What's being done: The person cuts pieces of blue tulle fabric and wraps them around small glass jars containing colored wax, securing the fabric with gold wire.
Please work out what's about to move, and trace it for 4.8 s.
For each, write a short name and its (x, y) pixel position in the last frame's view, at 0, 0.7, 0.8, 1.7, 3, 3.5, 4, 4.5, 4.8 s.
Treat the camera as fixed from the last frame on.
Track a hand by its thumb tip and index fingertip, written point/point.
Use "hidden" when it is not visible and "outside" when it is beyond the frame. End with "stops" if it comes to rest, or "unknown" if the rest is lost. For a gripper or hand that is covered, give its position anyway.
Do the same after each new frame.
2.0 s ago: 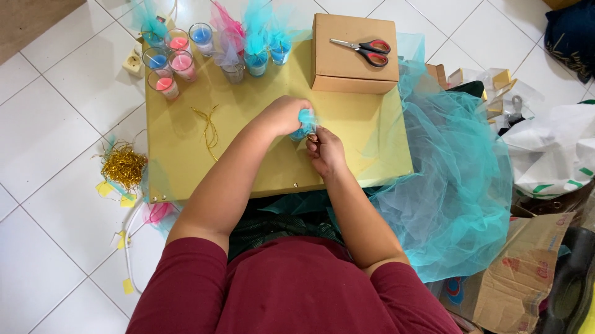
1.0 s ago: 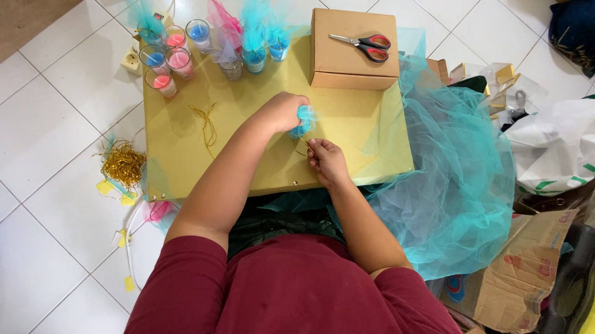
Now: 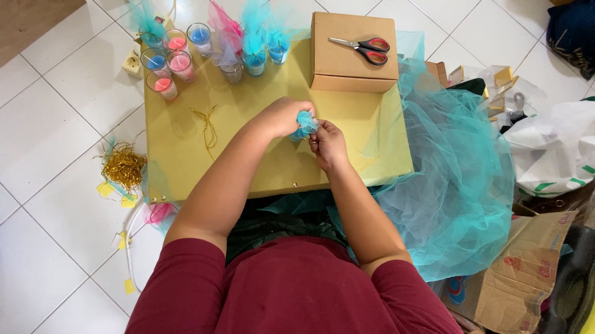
gold wire tie: (313, 135) (305, 140) (303, 145) (304, 147) (308, 144) (307, 148) (308, 142) (318, 139) (323, 131)
left hand: (295, 126)/(312, 116) (298, 124)/(310, 109) (298, 123)/(310, 109) (299, 121)/(310, 109) (300, 126)/(310, 116) (311, 130)/(312, 136) (307, 137)/(304, 131) (305, 130)/(306, 134) (302, 128)/(306, 134)
right hand: (313, 122)/(313, 124) (321, 135)/(313, 137) (311, 150)/(311, 148) (341, 134)/(343, 130) (310, 144)/(311, 146) (307, 151)/(308, 148) (309, 144)/(309, 144) (327, 144)/(327, 146) (349, 129)/(340, 120)

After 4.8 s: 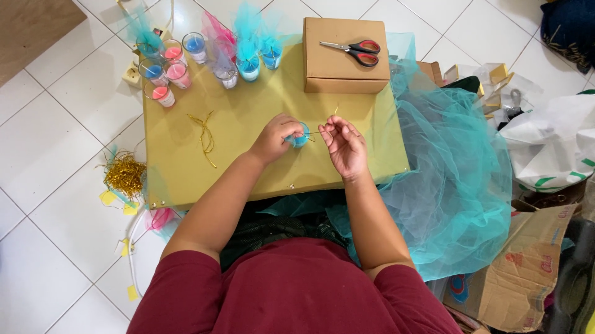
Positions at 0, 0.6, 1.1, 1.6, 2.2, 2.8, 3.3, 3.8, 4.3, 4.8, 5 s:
gold wire tie: (317, 133) (309, 132) (310, 130) (307, 131) (311, 128) (315, 140) (310, 144) (305, 140) (306, 145) (298, 142) (301, 143)
left hand: (296, 131)/(300, 136) (296, 131)/(301, 135) (296, 131)/(301, 135) (294, 133)/(300, 132) (297, 129)/(304, 125) (300, 123)/(304, 127) (277, 107)/(285, 109) (255, 102)/(258, 104) (256, 130)/(264, 131) (263, 149)/(267, 157) (291, 138)/(287, 129)
right hand: (342, 131)/(333, 122) (310, 135)/(313, 122) (307, 136)/(311, 123) (309, 135)/(306, 126) (315, 126)/(314, 135) (324, 142)/(324, 149) (322, 147)/(318, 148) (322, 144)/(320, 148) (326, 161)/(319, 143) (291, 156)/(303, 112) (286, 151)/(302, 113)

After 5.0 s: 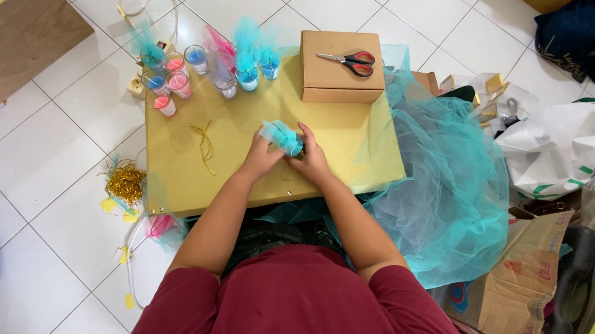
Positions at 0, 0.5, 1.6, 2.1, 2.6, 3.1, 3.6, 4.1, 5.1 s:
left hand: (289, 146)/(285, 138) (269, 104)/(268, 101) (270, 155)/(264, 154) (289, 153)/(283, 152) (280, 148)/(278, 150) (282, 147)/(280, 149) (285, 151)/(282, 152) (291, 155)/(288, 155) (290, 148)/(292, 145)
right hand: (284, 159)/(299, 122) (285, 161)/(302, 126) (278, 168)/(298, 127) (295, 154)/(299, 155) (303, 146)/(301, 153) (301, 155)/(299, 156) (292, 146)/(291, 146) (295, 143)/(293, 143) (293, 150)/(299, 139)

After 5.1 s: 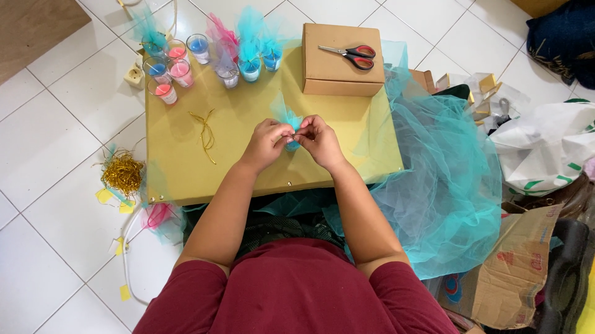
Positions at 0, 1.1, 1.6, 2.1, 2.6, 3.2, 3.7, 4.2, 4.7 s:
candle jar wrapped in turquoise tulle: (292, 132) (291, 133) (293, 131) (291, 132) (292, 134) (289, 136) (289, 134) (282, 94) (283, 89)
gold wire tie: (294, 135) (291, 138) (295, 139) (292, 135) (293, 136) (291, 139) (295, 135) (288, 99) hidden
left hand: (291, 137)/(293, 134) (288, 138)/(283, 134) (291, 137)/(287, 137) (291, 135)/(279, 128) (280, 132)/(275, 129) (276, 135)/(266, 134) (277, 130)/(268, 126) (286, 87)/(280, 78) (293, 88)/(274, 75)
right hand: (294, 140)/(300, 128) (292, 138)/(292, 135) (300, 137)/(300, 139) (296, 137)/(297, 141) (305, 133)/(307, 138) (304, 138)/(306, 140) (291, 144)/(308, 129) (277, 114)/(287, 86) (279, 111)/(289, 87)

